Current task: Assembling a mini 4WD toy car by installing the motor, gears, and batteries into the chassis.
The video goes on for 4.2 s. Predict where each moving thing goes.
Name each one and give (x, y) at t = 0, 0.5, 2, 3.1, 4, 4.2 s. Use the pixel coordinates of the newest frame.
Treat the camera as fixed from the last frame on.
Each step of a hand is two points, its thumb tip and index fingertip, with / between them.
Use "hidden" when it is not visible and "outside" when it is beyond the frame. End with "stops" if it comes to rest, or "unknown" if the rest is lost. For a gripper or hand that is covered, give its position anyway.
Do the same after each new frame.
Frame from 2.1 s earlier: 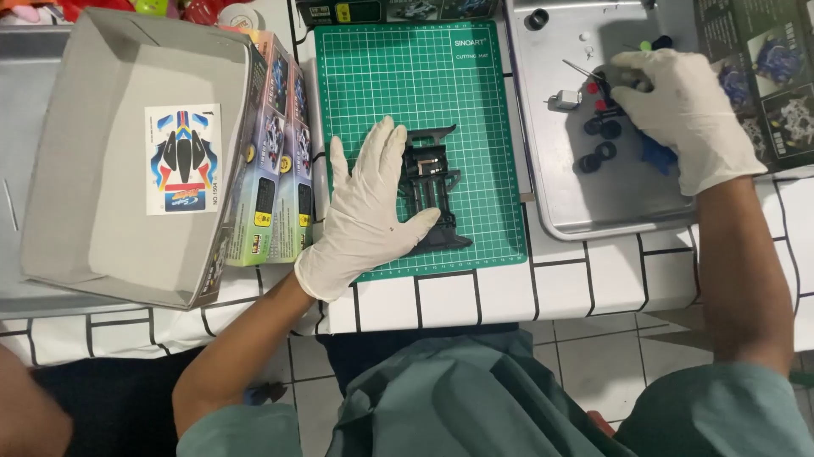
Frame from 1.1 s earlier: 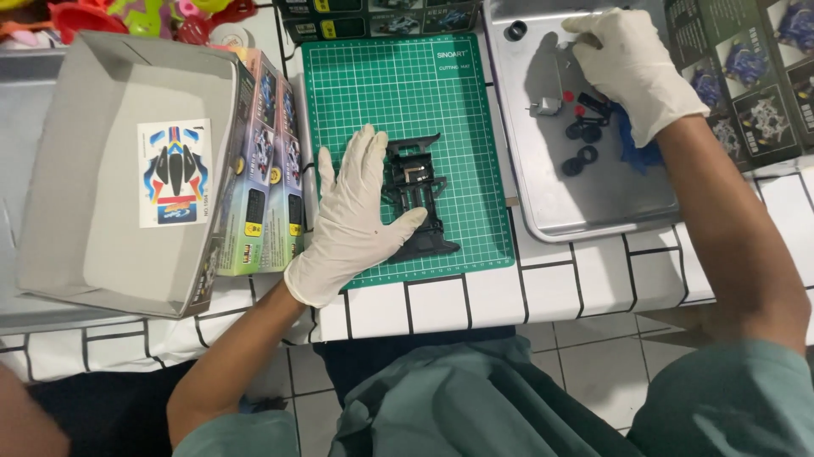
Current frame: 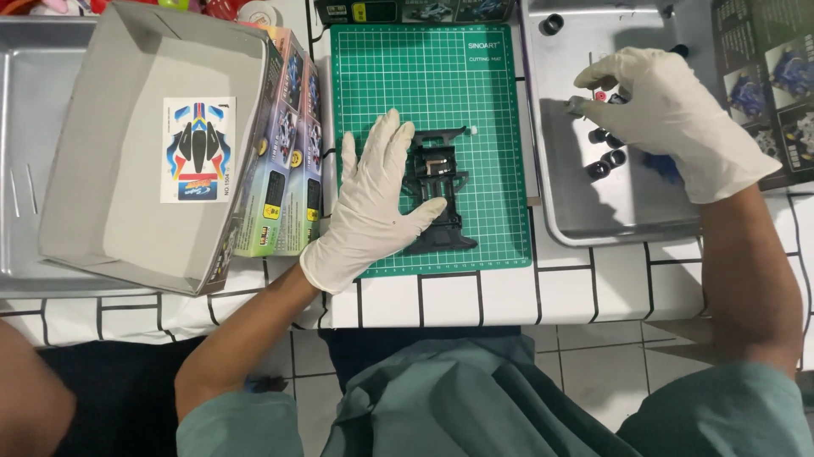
small silver motor with blue end cap: (577, 107) (610, 78) (496, 210) (481, 233) (489, 227) (487, 234)
tiny white pinion gear: (473, 129) (473, 129) (471, 263) (469, 257) stops
left hand: (444, 200)/(408, 125) (461, 159)/(459, 128) (476, 271)/(472, 260) (468, 256)/(462, 257) stops
right hand: (580, 101)/(583, 85) (617, 88)/(613, 66) (500, 225)/(504, 188) (478, 241)/(481, 212) (497, 240)/(496, 205) (494, 244)/(493, 210)

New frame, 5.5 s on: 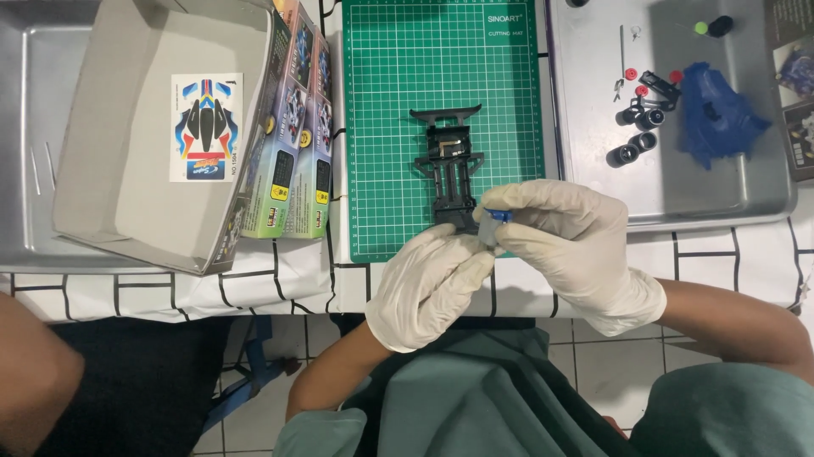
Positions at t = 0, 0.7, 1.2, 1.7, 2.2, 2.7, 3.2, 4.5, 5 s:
small silver motor with blue end cap: (492, 227) (495, 242) (494, 243) (490, 246) (491, 253) (483, 248) (487, 245) (488, 225) (483, 213)
tiny white pinion gear: hidden hidden hidden hidden hidden hidden hidden (475, 249) (476, 230)
left hand: (476, 258)/(484, 256) (478, 256)/(475, 256) (475, 257)/(470, 255) (477, 260)/(467, 251) (470, 280)/(472, 262) (474, 253)/(468, 248) (474, 255)/(464, 249) (490, 241)/(466, 209) (479, 232)/(459, 205)
right hand: (496, 233)/(500, 197) (492, 260)/(504, 217) (500, 263)/(506, 217) (494, 269)/(499, 223) (491, 275)/(498, 234) (481, 259)/(486, 225) (490, 258)/(497, 222) (486, 224)/(490, 186) (484, 213)/(494, 184)

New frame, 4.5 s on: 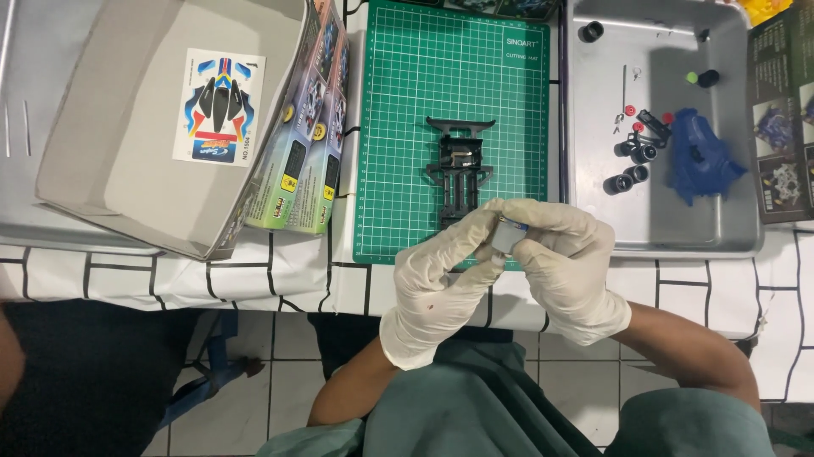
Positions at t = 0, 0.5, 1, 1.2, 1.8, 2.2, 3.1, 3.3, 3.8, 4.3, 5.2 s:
small silver motor with blue end cap: (507, 235) (505, 223) (515, 194) (508, 193) (475, 167) (462, 149) (456, 154) (455, 156) (463, 154) stops
tiny white pinion gear: (497, 256) (501, 240) (504, 223) (506, 216) (457, 166) (447, 147) (441, 154) stops
left hand: (511, 250)/(493, 216) (503, 241)/(490, 212) (511, 233)/(504, 206) (507, 207)/(502, 186) (478, 176)/(463, 154) (474, 231)/(430, 136) (472, 236)/(434, 147) (471, 239)/(430, 152) (460, 262)/(434, 150) (459, 252)/(433, 149) (459, 246)/(429, 146)
right hand: (504, 234)/(510, 198) (505, 223)/(514, 196) (507, 194)/(530, 172) (521, 179)/(519, 165) (476, 179)/(477, 160) (466, 162)/(459, 142) (462, 164)/(456, 159) (464, 169)/(461, 165) (539, 129)/(525, 119) (720, 85)/(695, 75) (633, 115)/(623, 111)

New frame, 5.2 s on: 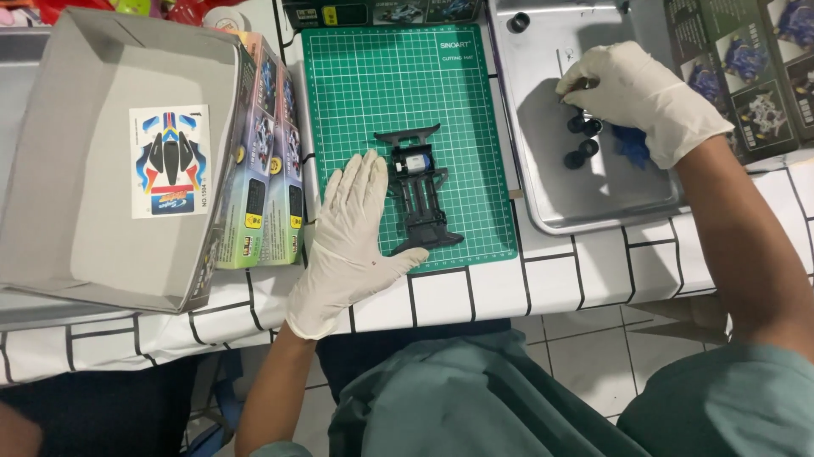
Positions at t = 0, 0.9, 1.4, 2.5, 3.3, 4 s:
small metal battery contact: (561, 99) (528, 110) (442, 188) (432, 214) stops
left hand: (428, 250)/(380, 160) (417, 222)/(373, 161) (433, 208)/(431, 195) (422, 217)/(430, 215) (415, 228)/(419, 227) (418, 221)/(418, 223)
right hand: (570, 96)/(561, 93) (543, 103)/(531, 105) (458, 191)/(445, 186) (460, 220)/(441, 209) stops

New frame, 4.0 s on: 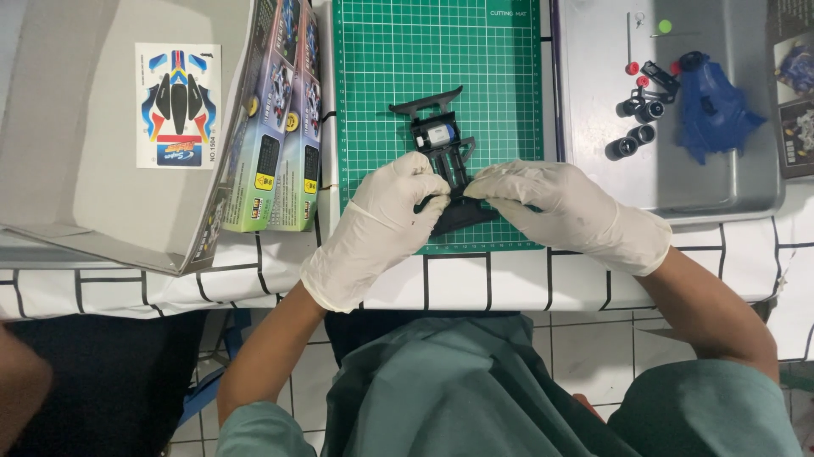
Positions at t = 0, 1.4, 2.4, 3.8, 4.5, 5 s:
left hand: (444, 199)/(444, 201) (442, 198)/(443, 202) (441, 204)/(447, 192) (41, 221)/(39, 203) (19, 222)/(35, 207) outside

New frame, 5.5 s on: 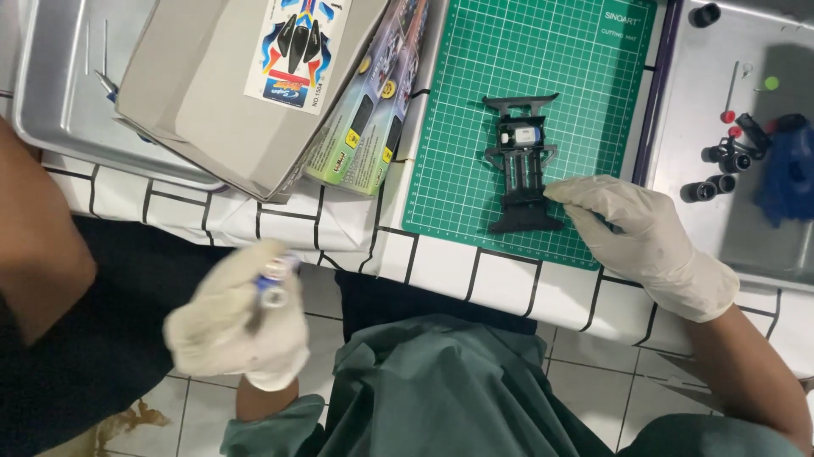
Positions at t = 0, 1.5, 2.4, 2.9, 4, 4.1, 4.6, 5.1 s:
blue and white AA battery: (275, 270) (544, 160) (533, 167) (530, 168) (528, 166) (527, 168) (540, 156) (540, 156)
blue and white AA battery: (271, 294) hidden hidden hidden hidden hidden (517, 200) (536, 190)
left hand: (264, 290)/(283, 290) (525, 233)/(512, 196) (525, 229)/(509, 192) (522, 227)/(507, 191) (523, 228)/(507, 193) (522, 229)/(508, 191) (514, 214)/(523, 138) (537, 226)/(527, 188)
right hand: (570, 202)/(559, 204) (540, 172)/(547, 133) (534, 168)/(538, 140) (532, 178)/(532, 143) (545, 168)/(540, 146) (547, 166)/(533, 153) (531, 211)/(527, 187) (540, 190)/(550, 159)

